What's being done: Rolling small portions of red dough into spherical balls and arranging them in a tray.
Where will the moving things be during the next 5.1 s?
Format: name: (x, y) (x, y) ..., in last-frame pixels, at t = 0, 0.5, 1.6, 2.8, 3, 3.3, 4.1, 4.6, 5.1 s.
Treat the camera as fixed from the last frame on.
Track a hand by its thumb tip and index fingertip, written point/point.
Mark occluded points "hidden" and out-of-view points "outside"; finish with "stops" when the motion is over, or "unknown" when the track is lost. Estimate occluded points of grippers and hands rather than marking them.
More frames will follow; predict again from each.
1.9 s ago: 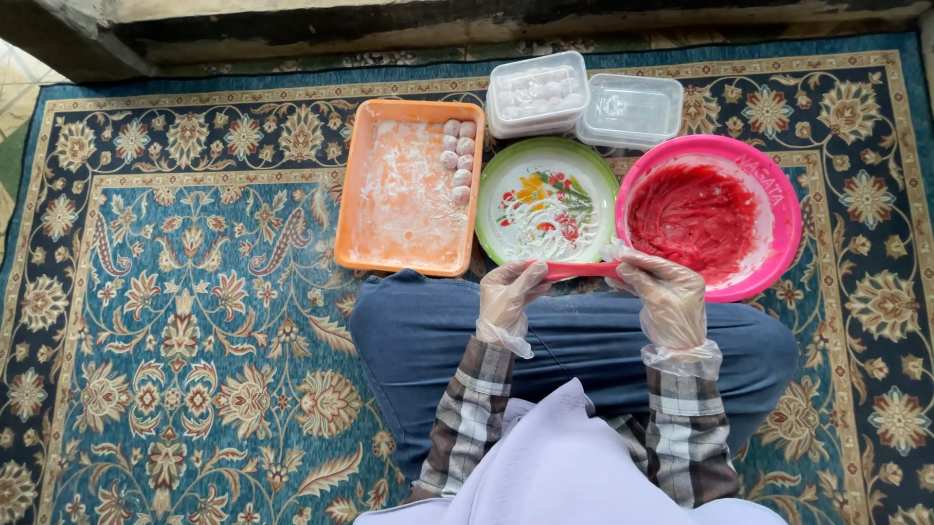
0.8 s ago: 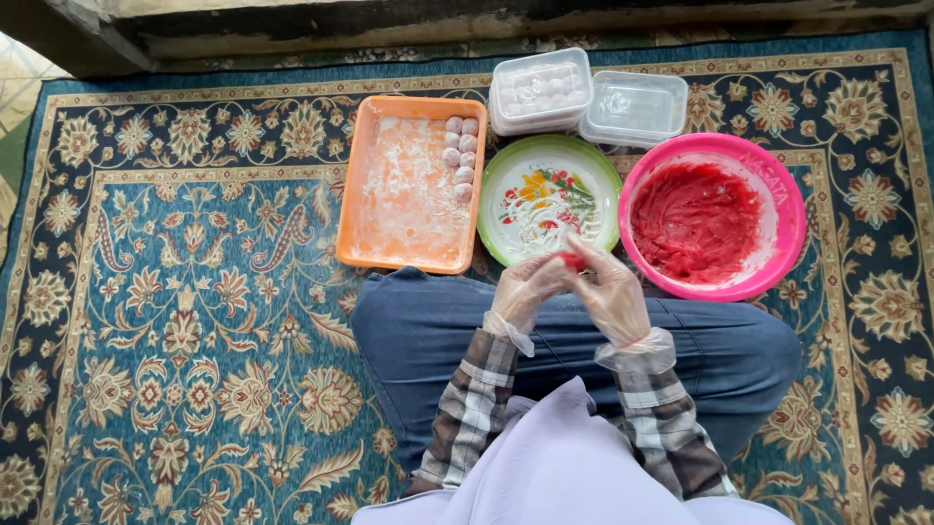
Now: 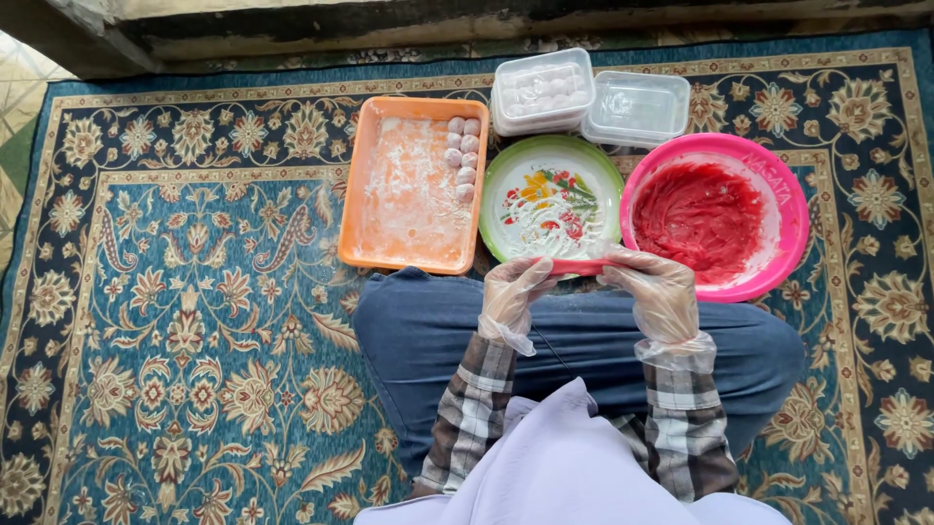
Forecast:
piece of red dough: (576, 267) (577, 253) (570, 268) (561, 248) (559, 255) (563, 264) (575, 269) (576, 264) (549, 252)
left hand: (550, 261)/(544, 257) (553, 256)/(547, 248) (563, 263)/(558, 257) (580, 262)/(564, 236) (558, 258)/(554, 245) (566, 269)/(561, 254) (556, 266)/(548, 258) (541, 261)/(534, 257) (560, 260)/(550, 238)
right hand: (598, 276)/(607, 254) (595, 261)/(603, 242) (578, 280)/(582, 255) (577, 280)/(573, 236) (585, 269)/(600, 231) (555, 277)/(561, 249) (591, 274)/(599, 256) (609, 274)/(620, 255) (560, 297)/(556, 240)

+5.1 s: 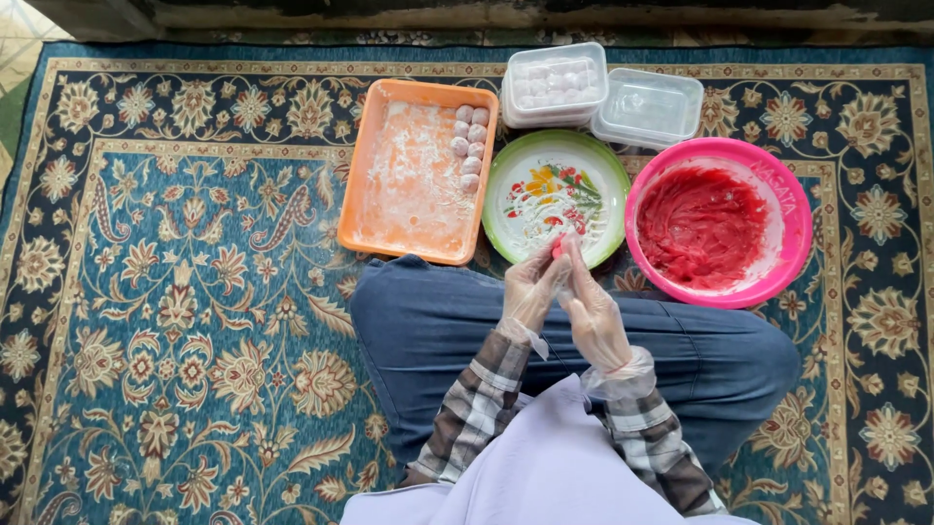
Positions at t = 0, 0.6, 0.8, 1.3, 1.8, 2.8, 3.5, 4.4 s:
piece of red dough: (559, 248) (563, 271) (564, 274) (580, 268) (578, 257) (564, 270) (576, 270) (577, 249)
left hand: (569, 257)/(559, 234) (563, 270)/(558, 258) (564, 267)/(556, 258) (552, 260)/(544, 254) (544, 254)/(534, 247) (569, 273)/(564, 261) (556, 265)/(547, 258) (556, 256)/(548, 243)
right hand: (567, 295)/(568, 236) (553, 283)/(563, 258) (567, 279)/(572, 258) (609, 278)/(616, 257) (610, 258)/(617, 244) (552, 281)/(557, 259) (588, 277)/(599, 257) (598, 259)/(608, 233)

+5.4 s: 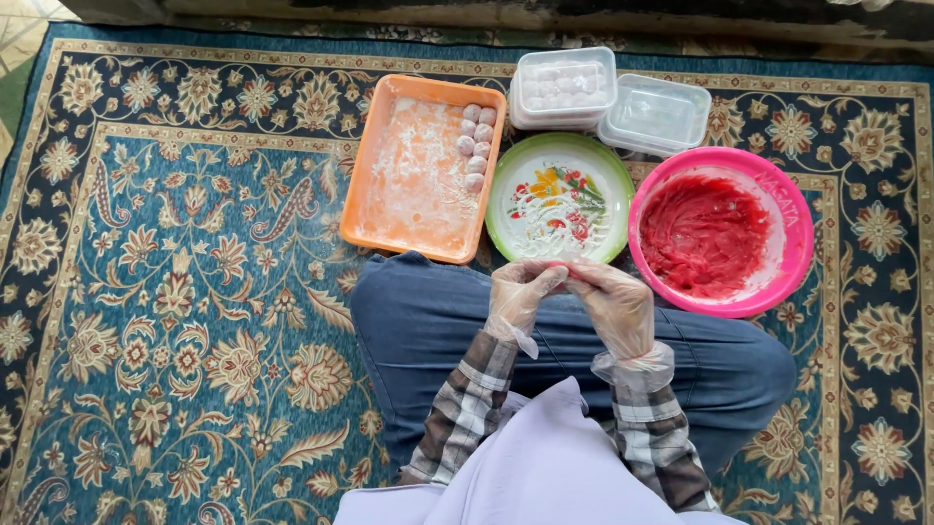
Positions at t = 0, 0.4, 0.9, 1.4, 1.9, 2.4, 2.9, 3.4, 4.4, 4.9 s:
piece of red dough: (569, 273) (580, 269) (581, 263) (567, 250) (575, 265) (575, 275) (586, 269) (588, 262) (576, 269) (583, 273)
left hand: (569, 269)/(561, 259) (562, 261)/(553, 256) (538, 255)/(532, 252) (575, 259)/(566, 236) (577, 268)/(569, 251) (578, 272)/(567, 263) (559, 265)/(548, 260) (553, 261)/(543, 252) (575, 269)/(570, 256) (572, 268)/(561, 259)
right hand: (560, 279)/(568, 264) (598, 279)/(610, 259) (625, 271)/(637, 252) (571, 282)/(577, 227) (558, 285)/(580, 237) (573, 285)/(583, 266) (606, 282)/(617, 266) (621, 265)/(629, 249) (559, 281)/(568, 255) (590, 283)/(604, 263)

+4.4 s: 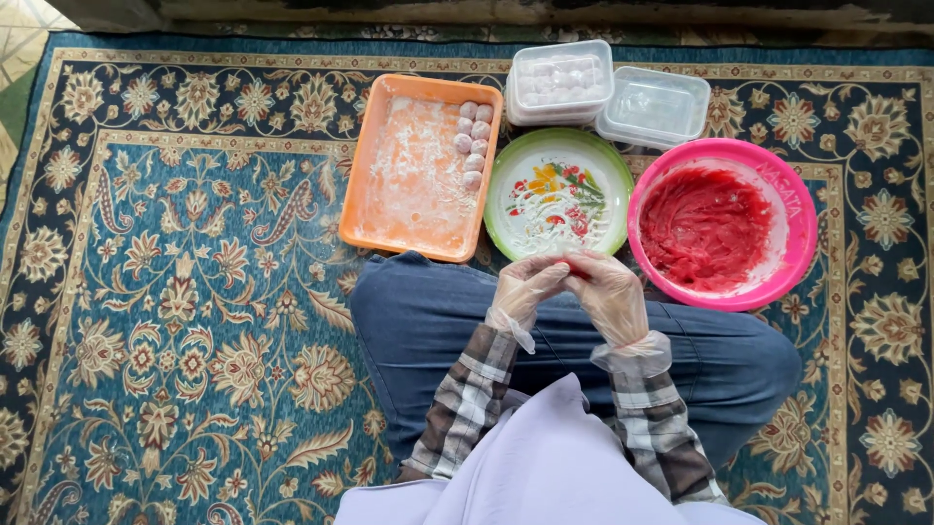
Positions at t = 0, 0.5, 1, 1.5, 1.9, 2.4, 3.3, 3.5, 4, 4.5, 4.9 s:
piece of red dough: (572, 267) (579, 270) (591, 262) (575, 241) (570, 256) (572, 263) (589, 257) (588, 252) (561, 245) (575, 269) (581, 268)
left hand: (571, 267)/(566, 254) (568, 266)/(557, 257) (549, 258)/(541, 252) (585, 252)/(573, 225) (567, 250)/(566, 240) (573, 256)/(564, 251) (546, 251)/(536, 246) (553, 250)/(544, 240) (564, 253)/(559, 235) (575, 259)/(573, 253) (570, 258)/(563, 251)
right hand: (555, 280)/(563, 253) (586, 280)/(599, 261) (628, 266)/(641, 245) (591, 267)/(601, 226) (571, 279)/(602, 225) (569, 272)/(575, 251) (623, 267)/(634, 245) (624, 262)/(634, 235) (584, 293)/(588, 228) (559, 278)/(569, 256) (585, 278)/(596, 258)

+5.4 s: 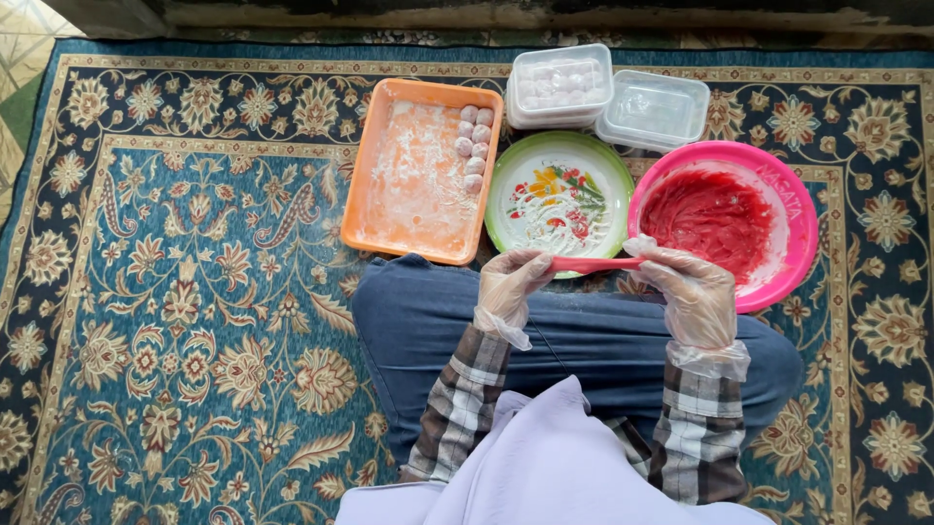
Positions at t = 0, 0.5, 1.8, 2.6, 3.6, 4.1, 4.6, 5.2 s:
piece of red dough: (591, 264) (584, 245) (587, 267) (565, 246) (575, 272) (585, 266) (571, 247) (573, 263)
left hand: (551, 256)/(543, 251) (569, 249)/(572, 236) (551, 261)/(545, 254) (570, 254)/(565, 236) (569, 266)/(565, 261) (553, 259)/(546, 253) (575, 253)/(573, 236) (577, 261)/(575, 248)
right hand: (631, 264)/(643, 241) (600, 262)/(606, 226) (621, 272)/(632, 253) (612, 284)/(608, 227) (584, 280)/(595, 263) (620, 271)/(633, 251) (572, 275)/(584, 227) (559, 276)/(569, 249)

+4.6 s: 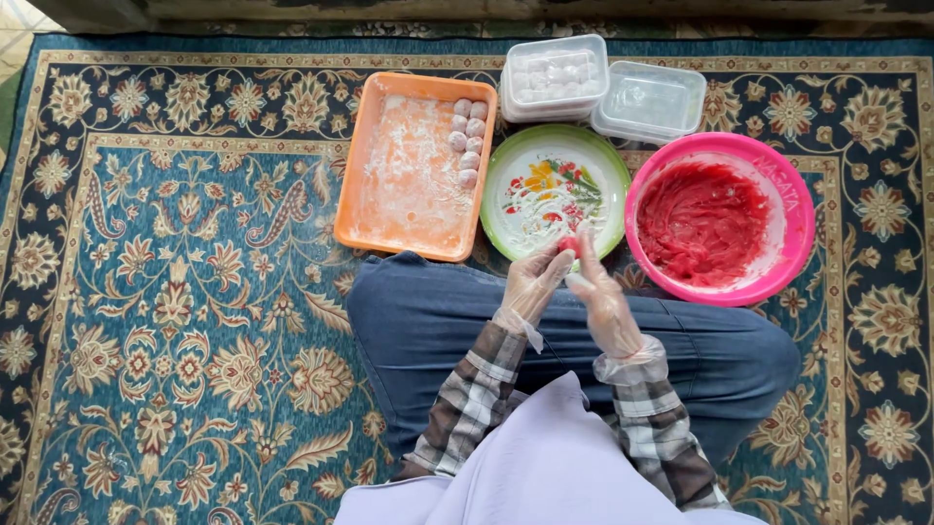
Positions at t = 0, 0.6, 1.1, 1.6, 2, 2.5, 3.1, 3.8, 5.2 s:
piece of red dough: (568, 245) (570, 261) (584, 271) (588, 265) (588, 258) (559, 250) (575, 271) (586, 263) (575, 267)
left hand: (572, 251)/(569, 234) (574, 259)/(571, 246) (576, 266)/(568, 257) (563, 262)/(556, 254) (550, 255)/(543, 248) (568, 251)/(563, 235) (576, 265)/(570, 253) (556, 256)/(551, 250) (581, 266)/(574, 255)
right hand: (568, 274)/(581, 225) (555, 275)/(566, 247) (588, 273)/(598, 258) (609, 268)/(622, 250) (619, 257)/(632, 243) (568, 289)/(570, 233) (561, 276)/(572, 257) (607, 265)/(617, 247) (565, 275)/(573, 256)

